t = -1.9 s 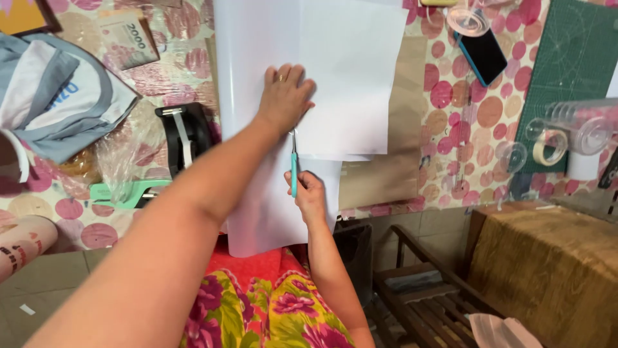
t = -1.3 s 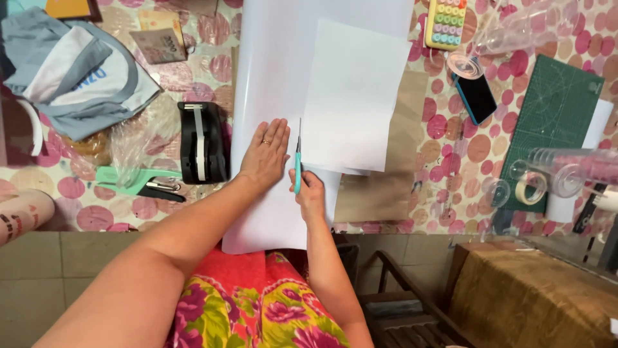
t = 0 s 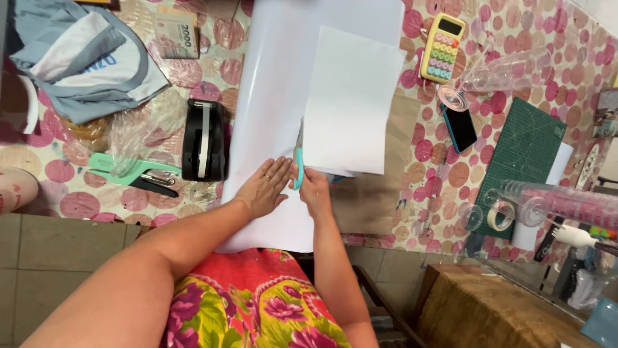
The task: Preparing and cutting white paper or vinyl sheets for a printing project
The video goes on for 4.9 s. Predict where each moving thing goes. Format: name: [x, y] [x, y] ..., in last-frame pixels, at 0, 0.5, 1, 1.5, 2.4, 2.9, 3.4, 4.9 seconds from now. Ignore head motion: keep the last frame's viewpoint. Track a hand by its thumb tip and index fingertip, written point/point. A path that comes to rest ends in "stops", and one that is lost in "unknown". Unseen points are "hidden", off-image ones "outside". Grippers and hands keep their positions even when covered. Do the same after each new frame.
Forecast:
teal-handled scissors: [299, 157] [300, 142] [300, 137] [302, 118] [309, 84] [315, 61] [320, 31] [374, 92]
white paper sheet: [351, 102] [351, 102] [351, 102] [351, 102] [351, 102] [351, 102] [351, 102] [390, 49]
left hand: [288, 198]/[293, 170] [288, 200]/[293, 173] [287, 201]/[294, 173] [287, 201]/[293, 174] [287, 202]/[293, 176] [287, 202]/[294, 175] [287, 200]/[295, 172] [342, 101]/[322, 95]
right hand: [294, 164]/[292, 175] [292, 152]/[292, 160] [292, 146]/[292, 155] [293, 130]/[294, 139] [302, 92]/[302, 105] [305, 68]/[305, 84] [312, 36]/[313, 58] [355, 88]/[370, 87]

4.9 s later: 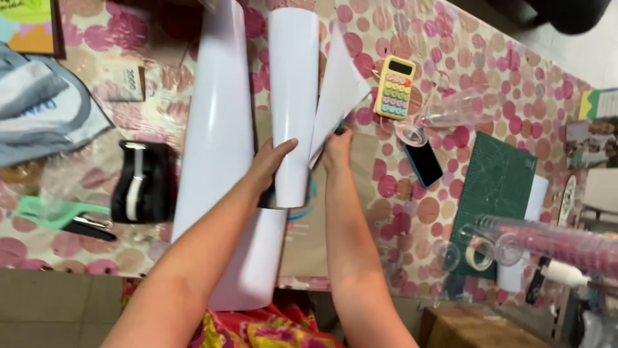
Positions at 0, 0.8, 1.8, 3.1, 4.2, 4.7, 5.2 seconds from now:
teal-handled scissors: [340, 130] [380, 208] [377, 213] [353, 128] [376, 223] [370, 244] [356, 259]
white paper sheet: [340, 89] [369, 210] [324, 236] [334, 229] [337, 224] stops
cut piece of glossy white vinyl: [293, 106] [325, 189] [349, 168] [345, 164] [350, 163] [345, 202] [341, 209]
left hand: [299, 139]/[284, 133] [315, 218]/[291, 183] [304, 230]/[297, 193] [335, 234]/[347, 213] [338, 236]/[345, 206] stops
right hand: [321, 126]/[336, 125] [366, 212]/[379, 201] [372, 207]/[377, 204] [346, 145]/[365, 128] [364, 224]/[382, 224] [355, 250]/[374, 243] [350, 271]/[368, 261]

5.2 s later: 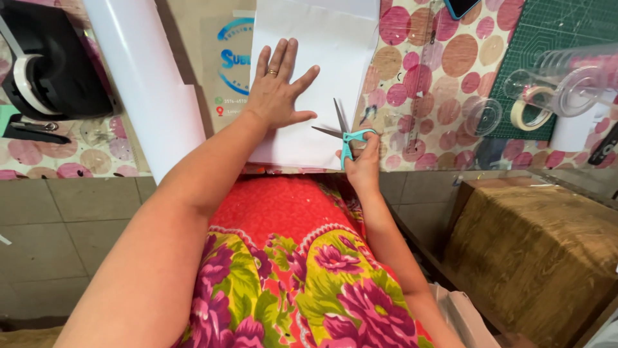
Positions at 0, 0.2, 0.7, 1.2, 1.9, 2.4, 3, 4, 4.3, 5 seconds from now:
teal-handled scissors: [347, 137] [347, 138] [341, 92] [324, 48] [428, 56] [417, 37] [406, 31] [409, 55] [413, 50] outside
white paper sheet: [309, 92] [309, 92] [309, 88] [304, 96] [317, 90] stops
cut piece of glossy white vinyl: [312, 72] [312, 73] [314, 59] [314, 53] [322, 49] [327, 49] [322, 48] stops
left hand: [314, 117]/[321, 65] [314, 117]/[320, 66] [315, 118]/[320, 68] [309, 89]/[310, 53] [323, 86]/[330, 39] stops
right hand: [339, 152]/[361, 138] [340, 153]/[361, 138] [335, 106]/[360, 85] [331, 71]/[343, 32] [425, 73]/[430, 73] [431, 53]/[434, 47] [419, 50]/[428, 42] [423, 81]/[443, 65] [426, 72]/[443, 42] [450, 7]/outside

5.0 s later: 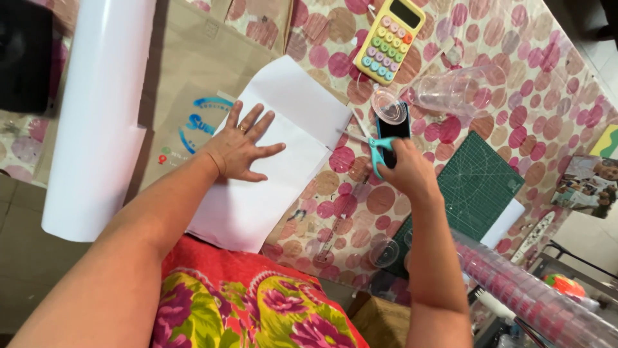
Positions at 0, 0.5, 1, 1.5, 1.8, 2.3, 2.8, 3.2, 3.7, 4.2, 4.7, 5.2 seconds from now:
teal-handled scissors: [373, 143] [378, 151] [359, 168] [353, 178] [349, 174] [338, 163] [328, 171] [338, 181] [348, 185] [345, 173] [343, 164] [341, 164]
right hand: [377, 166]/[393, 153] [397, 167]/[400, 142] [370, 192]/[372, 172] [365, 195]/[370, 190] [362, 192]/[368, 188] [349, 178]/[361, 172] [340, 187]/[350, 178] [348, 198]/[363, 189] [354, 206]/[370, 197] [354, 191]/[360, 179] [351, 183]/[356, 174] [348, 180]/[357, 177]

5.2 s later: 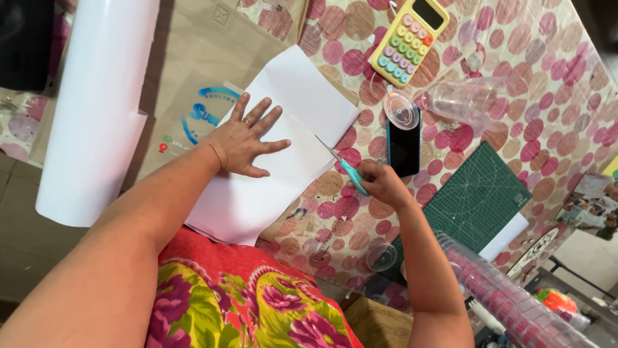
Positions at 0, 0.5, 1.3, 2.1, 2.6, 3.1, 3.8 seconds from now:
teal-handled scissors: [345, 165] [334, 154] [318, 142] [299, 123] [288, 111] [340, 60] [282, 259]
cut piece of glossy white vinyl: [275, 145] [273, 148] [271, 147] [270, 147] [267, 149] [262, 168] [267, 171]
small curled white vinyl strip: hidden hidden hidden hidden [305, 82] [350, 53] hidden
left hand: [270, 174]/[292, 143] [270, 174]/[291, 144] [271, 175]/[290, 146] [271, 175]/[290, 147] [271, 174]/[289, 146] [267, 175]/[287, 145] [274, 178]/[284, 180]
right hand: [350, 183]/[360, 181] [340, 172]/[348, 170] [325, 159]/[334, 161] [304, 147]/[321, 146] [298, 133]/[312, 132] [331, 86]/[364, 55] [265, 263]/[281, 262]

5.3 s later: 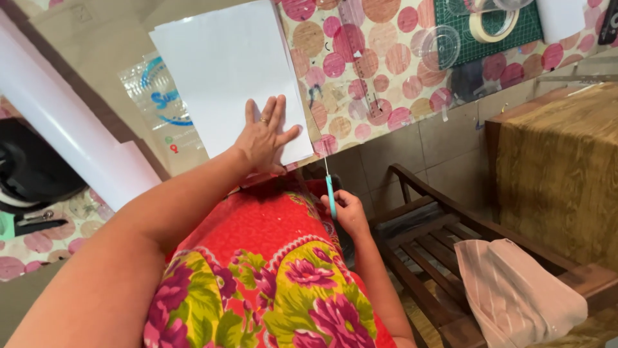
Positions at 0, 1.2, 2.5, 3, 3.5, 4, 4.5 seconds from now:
teal-handled scissors: [329, 184] [313, 154] [308, 132] [306, 128] [303, 127] [297, 113] [289, 97]
white paper sheet: [232, 85] [232, 86] [230, 90] [234, 92] [235, 97] stops
cut piece of glossy white vinyl: [238, 85] [238, 86] [235, 90] [240, 92] [241, 98] stops
left hand: [286, 173]/[300, 129] [276, 166]/[284, 132] [272, 170]/[282, 136] [262, 104]/[269, 78] [262, 105]/[261, 57] stops
right hand: [323, 199]/[327, 204] [308, 160]/[310, 173] [307, 144]/[311, 153] [308, 139]/[311, 146] [305, 137]/[310, 145] [301, 126]/[305, 133] [292, 113]/[298, 118]

